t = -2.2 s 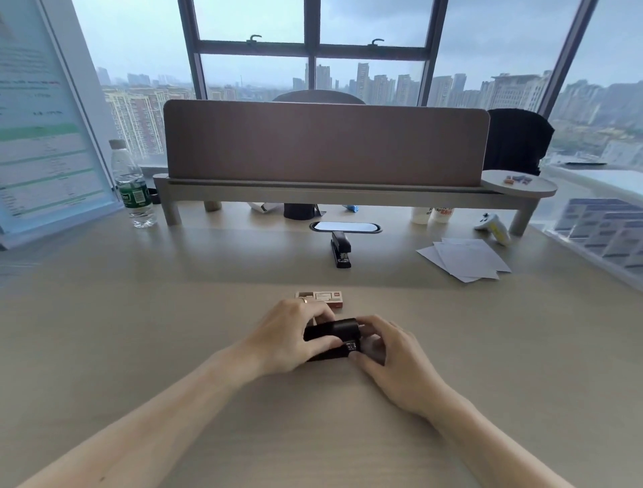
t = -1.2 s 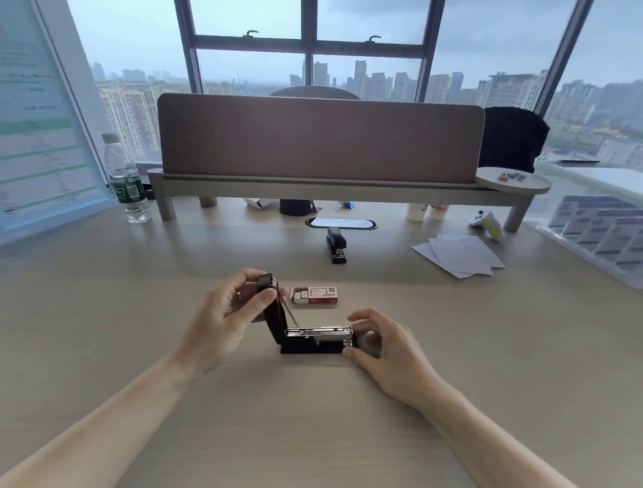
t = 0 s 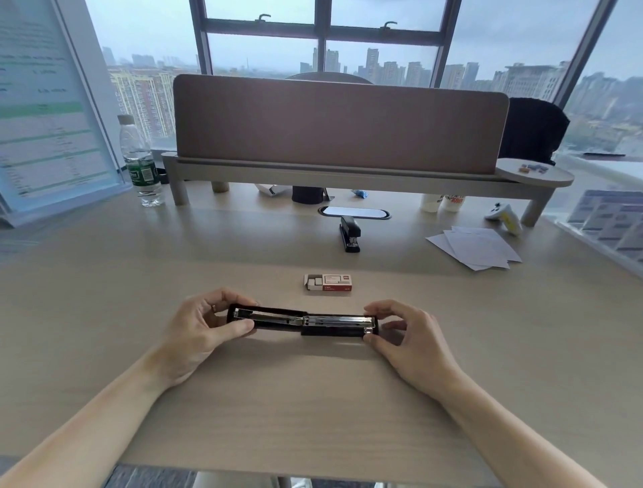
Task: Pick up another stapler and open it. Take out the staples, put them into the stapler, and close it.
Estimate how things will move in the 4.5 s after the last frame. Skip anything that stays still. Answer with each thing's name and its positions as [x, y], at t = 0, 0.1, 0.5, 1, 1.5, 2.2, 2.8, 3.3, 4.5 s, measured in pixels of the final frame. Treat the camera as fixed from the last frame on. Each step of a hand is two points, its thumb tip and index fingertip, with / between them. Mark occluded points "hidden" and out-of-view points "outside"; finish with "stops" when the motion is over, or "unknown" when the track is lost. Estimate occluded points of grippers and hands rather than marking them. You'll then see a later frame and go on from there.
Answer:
small strip of staples: hidden hidden hidden hidden hidden hidden hidden [311, 282] [311, 307]
left hand: [260, 332]/[254, 311] [255, 332]/[252, 316] [251, 336]/[250, 319] [249, 320]/[254, 310] [250, 305]/[252, 308] [309, 288]/[307, 268] [305, 290]/[303, 278] [308, 280]/[305, 283] [298, 274]/[299, 277]
right hand: [369, 338]/[365, 316] [369, 338]/[363, 316] [370, 338]/[362, 317] [367, 338]/[361, 322] [360, 342]/[354, 313] [374, 287]/[366, 286] [343, 290]/[342, 277] stops

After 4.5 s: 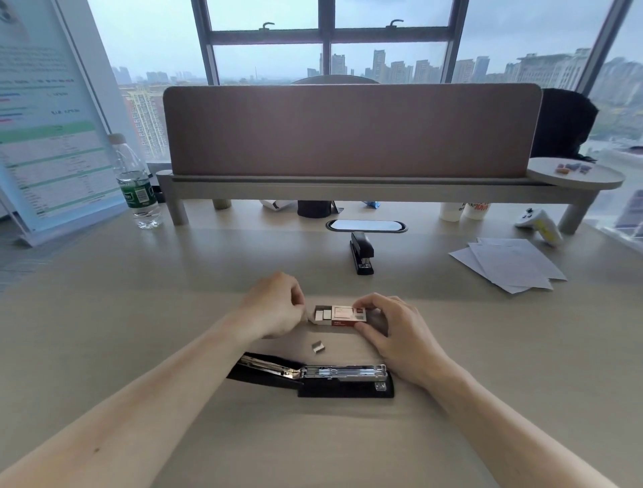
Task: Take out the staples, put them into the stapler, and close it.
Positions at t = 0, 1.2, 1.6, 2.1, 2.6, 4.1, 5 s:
black stapler: [313, 378] [313, 378] [313, 378] [337, 375] [339, 378] [340, 379] [328, 378]
small strip of staples: [318, 347] hidden [348, 337] [365, 370] [371, 371] hidden hidden
left hand: [302, 307]/[303, 311] [329, 340]/[333, 332] [344, 342]/[349, 339] [361, 369]/[367, 370] [363, 369]/[368, 368] [346, 381]/[345, 371] [281, 391]/[282, 367]
right hand: [356, 325]/[354, 311] [360, 325]/[360, 299] [384, 339]/[375, 335] [375, 379]/[378, 376] stops

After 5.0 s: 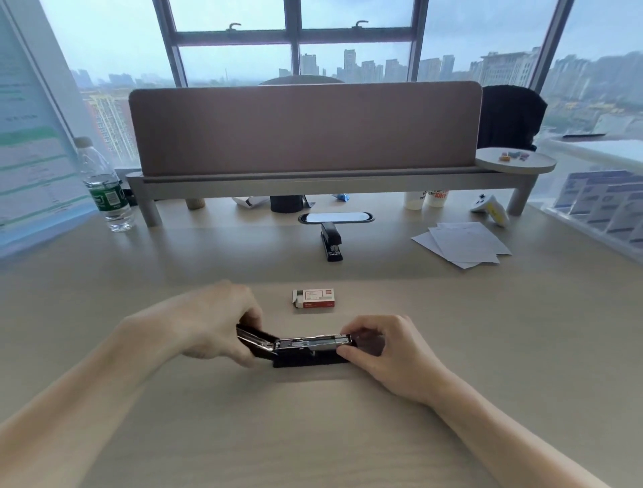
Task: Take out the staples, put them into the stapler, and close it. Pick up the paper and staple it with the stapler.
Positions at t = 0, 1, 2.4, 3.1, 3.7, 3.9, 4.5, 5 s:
black stapler: [299, 349] [330, 342] [326, 342] [326, 342] [326, 342] [326, 342] [326, 342] [336, 340]
white sheet of paper: [465, 244] [465, 244] [465, 244] [456, 240] [453, 222] [430, 206] [387, 243] [393, 329]
left hand: [256, 363]/[256, 342] [344, 317]/[324, 339] [316, 294]/[318, 321] [320, 295]/[315, 324] [320, 295]/[319, 328] [307, 287]/[313, 296] [357, 237]/[362, 256] [333, 302]/[320, 331]
right hand: [342, 347]/[344, 342] [339, 348]/[345, 338] [453, 239]/[450, 250] [445, 253]/[483, 243] [464, 218]/[485, 196] [461, 189]/[469, 169] [429, 223]/[430, 217] [415, 324]/[421, 345]

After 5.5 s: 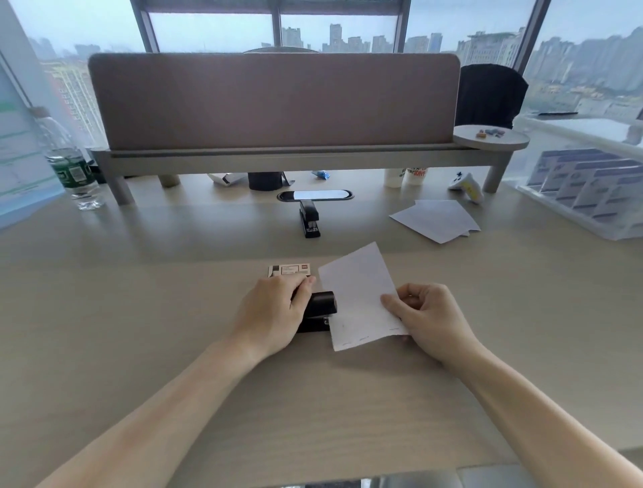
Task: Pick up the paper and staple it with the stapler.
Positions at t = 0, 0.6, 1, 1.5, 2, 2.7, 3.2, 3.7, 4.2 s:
black stapler: [311, 311] [325, 310] [328, 313] [330, 316] [311, 316] [311, 318] [334, 314] [315, 314] [307, 309]
white sheet of paper: [362, 300] [349, 311] [351, 315] [353, 324] [355, 324] [357, 326] [355, 319] [351, 308] [363, 294]
left hand: [310, 276]/[299, 304] [327, 275]/[312, 306] [357, 237]/[350, 253] [360, 251]/[355, 246] [360, 255]/[352, 258] [372, 257]/[359, 262] [365, 241]/[366, 251] [329, 199]/[351, 214] [326, 325]/[325, 308]
right hand: [385, 295]/[386, 313] [369, 303]/[381, 324] [368, 303]/[382, 327] [370, 303]/[380, 325] [369, 303]/[381, 326] [370, 301]/[387, 328] [370, 303]/[384, 326] [370, 302]/[384, 326] [386, 293]/[390, 317]

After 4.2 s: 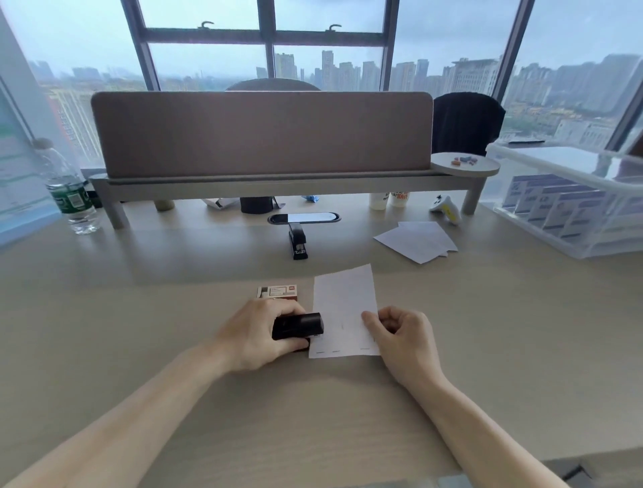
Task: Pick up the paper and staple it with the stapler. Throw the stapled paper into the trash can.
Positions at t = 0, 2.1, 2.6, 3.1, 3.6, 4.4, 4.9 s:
white sheet of paper: [345, 313] [373, 232] [378, 233] [385, 202] [502, 236] outside outside
left hand: [310, 343]/[309, 327] [252, 222]/[254, 195] [260, 224]/[262, 194] [292, 187]/[303, 163] [411, 201]/[419, 229] outside outside

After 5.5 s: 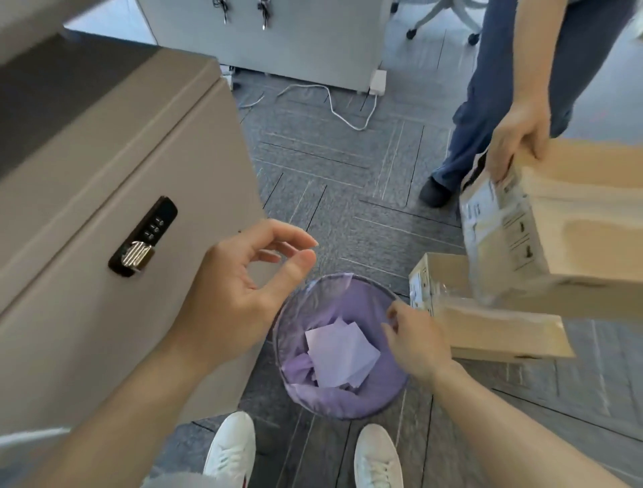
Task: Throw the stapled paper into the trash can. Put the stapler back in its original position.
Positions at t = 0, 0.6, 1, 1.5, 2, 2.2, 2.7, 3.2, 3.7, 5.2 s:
right hand: [385, 322]/[390, 321] [412, 235]/[429, 229] unknown

